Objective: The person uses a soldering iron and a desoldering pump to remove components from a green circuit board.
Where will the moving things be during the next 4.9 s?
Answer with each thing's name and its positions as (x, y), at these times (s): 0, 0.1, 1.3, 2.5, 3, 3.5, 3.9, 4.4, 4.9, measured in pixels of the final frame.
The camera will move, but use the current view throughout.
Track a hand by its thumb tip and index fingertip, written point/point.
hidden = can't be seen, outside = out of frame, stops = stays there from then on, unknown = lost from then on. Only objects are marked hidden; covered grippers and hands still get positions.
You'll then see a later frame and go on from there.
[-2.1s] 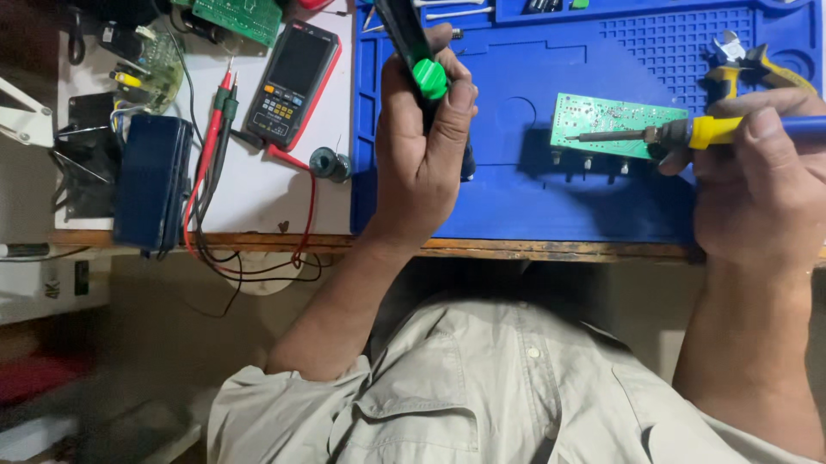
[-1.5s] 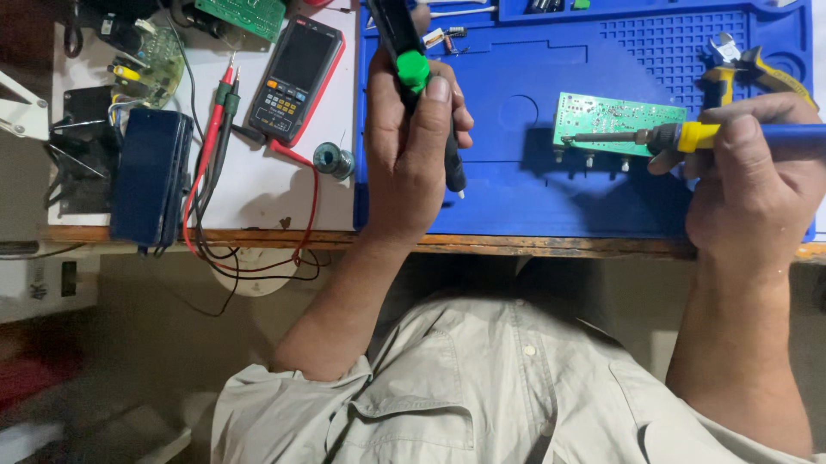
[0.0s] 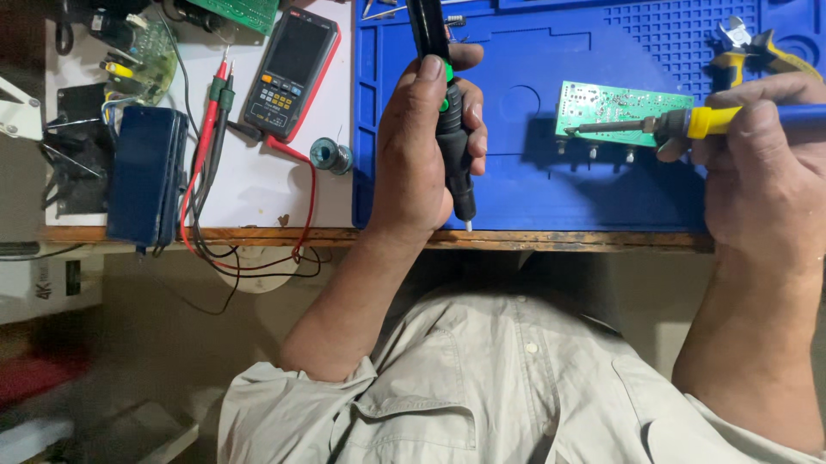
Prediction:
black and green desoldering pump: (444, 93) (444, 94) (441, 90) (510, 129) (495, 85) (549, 89) stops
teal spool of solder wire: (330, 155) (330, 155) (330, 155) (330, 155) (330, 155) (324, 142) (533, 135) (534, 128) (538, 130)
left hand: (432, 71)/(480, 63) (434, 73)/(481, 65) (465, 112)/(464, 57) (531, 136)/(545, 101) (493, 103)/(486, 54) (351, 167)/(323, 126) (528, 165)/(544, 121) (530, 152)/(547, 106) (530, 154)/(550, 107)

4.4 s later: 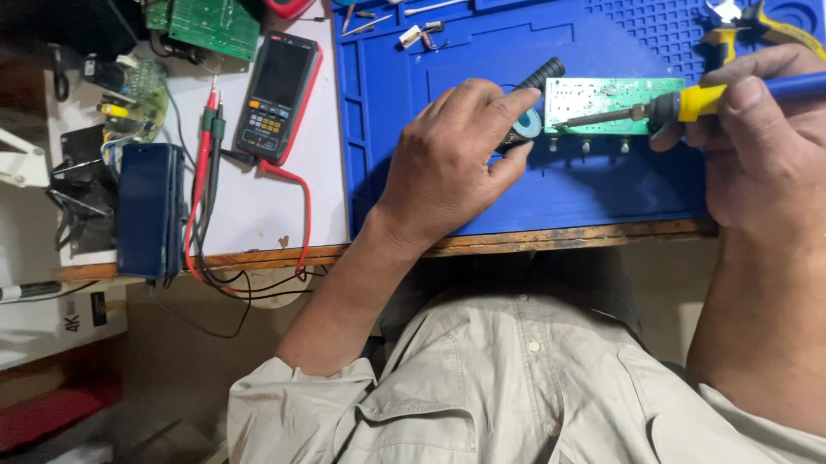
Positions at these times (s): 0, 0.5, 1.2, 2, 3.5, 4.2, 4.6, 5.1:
blue and yellow soldering iron: (697, 102) (697, 101) (698, 102) (709, 99) (701, 106) (686, 131) (666, 142) (681, 136)
teal spool of solder wire: (523, 125) (527, 127) (532, 128) (540, 133) (546, 131) (586, 166) (575, 183) (578, 190)
left hand: (522, 149)/(533, 102) (523, 150)/(537, 102) (531, 152)/(541, 104) (539, 154)/(550, 107) (546, 151)/(558, 103) (602, 200)/(584, 149) (612, 211)/(572, 147) (621, 224)/(589, 173)
right hand: (734, 87)/(717, 84) (736, 90)/(723, 82) (741, 91)/(727, 85) (755, 88)/(731, 80) (742, 93)/(724, 85) (616, 182)/(665, 136) (613, 187)/(643, 143) (619, 210)/(665, 141)

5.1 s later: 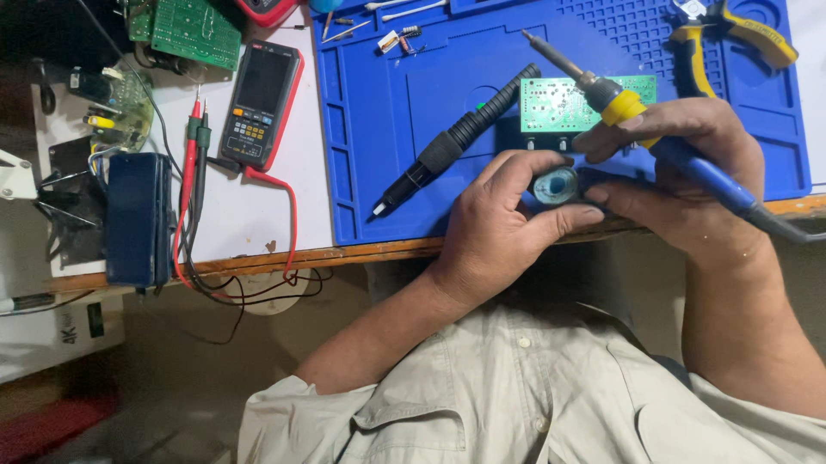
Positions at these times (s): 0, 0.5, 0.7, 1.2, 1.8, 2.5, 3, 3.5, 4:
blue and yellow soldering iron: (648, 133) (642, 140) (643, 139) (682, 113) (677, 120) (678, 112) (676, 113) (681, 110) (671, 117)
teal spool of solder wire: (554, 188) (538, 192) (534, 206) (512, 190) (512, 185) stops
left hand: (595, 220)/(564, 171) (576, 212)/(543, 173) (569, 217)/(558, 188) (515, 174)/(516, 172) (508, 177)/(511, 173) (510, 171)/(513, 166) (515, 170)/(515, 163) stops
right hand: (592, 207)/(633, 138) (594, 183)/(625, 147) (596, 179)/(628, 146) (721, 111)/(708, 99) (717, 111)/(697, 114) (723, 102)/(693, 106) (721, 101)/(693, 111) (735, 96)/(701, 103) (718, 108)/(691, 110)

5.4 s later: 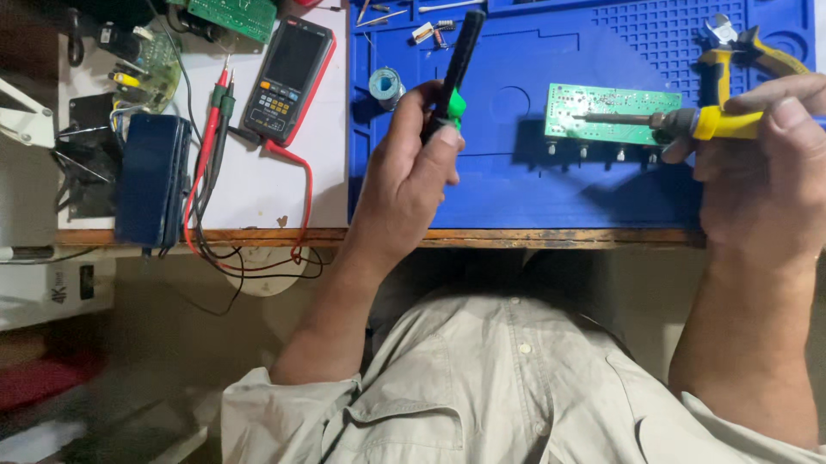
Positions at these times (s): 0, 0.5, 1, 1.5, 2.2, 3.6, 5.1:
blue and yellow soldering iron: (712, 124) (706, 129) (707, 133) (705, 132) (705, 135) (716, 131) (680, 104)
black and green desoldering pump: (447, 113) (465, 151) (469, 130) (447, 136) (522, 139) (447, 200) (415, 163)
left hand: (452, 139)/(456, 102) (472, 142)/(503, 150) (489, 164)/(494, 120) (469, 174)/(469, 126) (550, 166)/(553, 114) (427, 148)/(465, 219) (402, 146)/(419, 127)
right hand: (776, 116)/(737, 117) (773, 121)/(727, 125) (763, 122)/(728, 125) (762, 123)/(723, 129) (755, 122)/(720, 128) (781, 120)/(739, 122) (680, 236)/(658, 172)

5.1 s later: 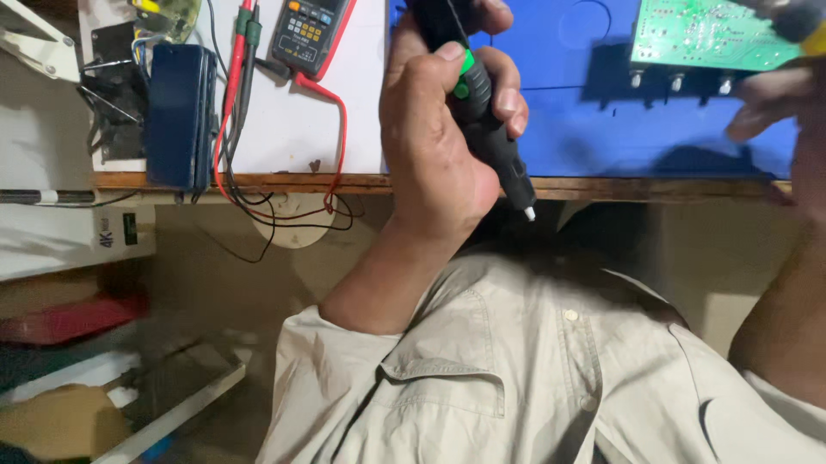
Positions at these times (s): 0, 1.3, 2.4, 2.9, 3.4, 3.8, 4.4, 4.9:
blue and yellow soldering iron: (798, 21) outside (815, 84) (811, 87) (808, 86) (821, 76) (812, 62) (728, 116)
black and green desoldering pump: (470, 84) (399, 90) (472, 43) (527, 56) (568, 49) (528, 35) (631, 167) (527, 102)
left hand: (455, 62)/(476, 38) (404, 99)/(437, 46) (497, 81)/(494, 16) (558, 97)/(566, 31) (601, 85)/(615, 17) (570, 73)/(557, 1) (652, 137)/(609, 228) (505, 89)/(565, 82)
right hand: (766, 190)/(752, 111) outside outside outside outside outside outside/(816, 54) (732, 159)/(730, 123)

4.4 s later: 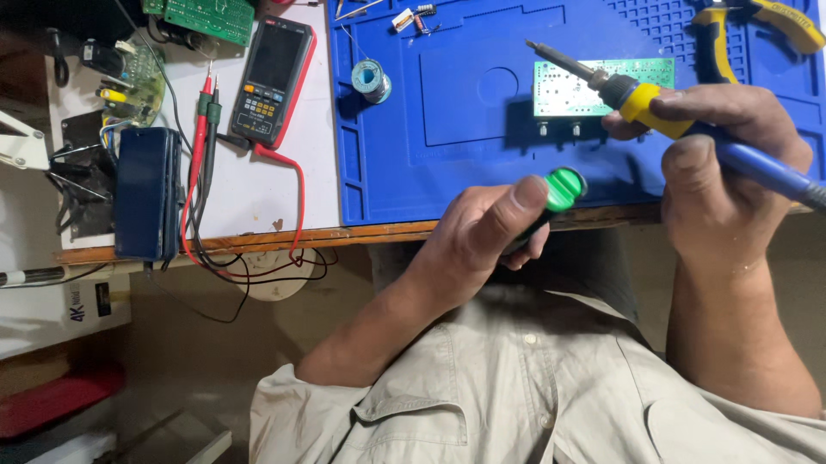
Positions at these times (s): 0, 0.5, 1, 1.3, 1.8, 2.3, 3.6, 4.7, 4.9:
blue and yellow soldering iron: (665, 116) (614, 161) (543, 227) (659, 166) (689, 110) (677, 131) (677, 128) (689, 114) (683, 119)
black and green desoldering pump: (536, 213) (437, 171) (376, 158) (253, 175) (414, 131) (408, 117) (422, 105) (358, 93) (419, 96)
left hand: (539, 192)/(534, 263) (417, 163)/(464, 154) (344, 154)/(378, 130) (286, 198)/(246, 140) (446, 161)/(436, 112) (421, 149)/(413, 83) (449, 133)/(447, 91) (385, 127)/(358, 57) (430, 128)/(413, 83)
right hand: (688, 146)/(671, 108) (622, 196)/(619, 165) (506, 255)/(521, 246) (620, 171)/(627, 202) (760, 104)/(705, 102) (727, 136)/(702, 124) (719, 138)/(700, 125) (745, 117)/(706, 106) (732, 128)/(702, 115)

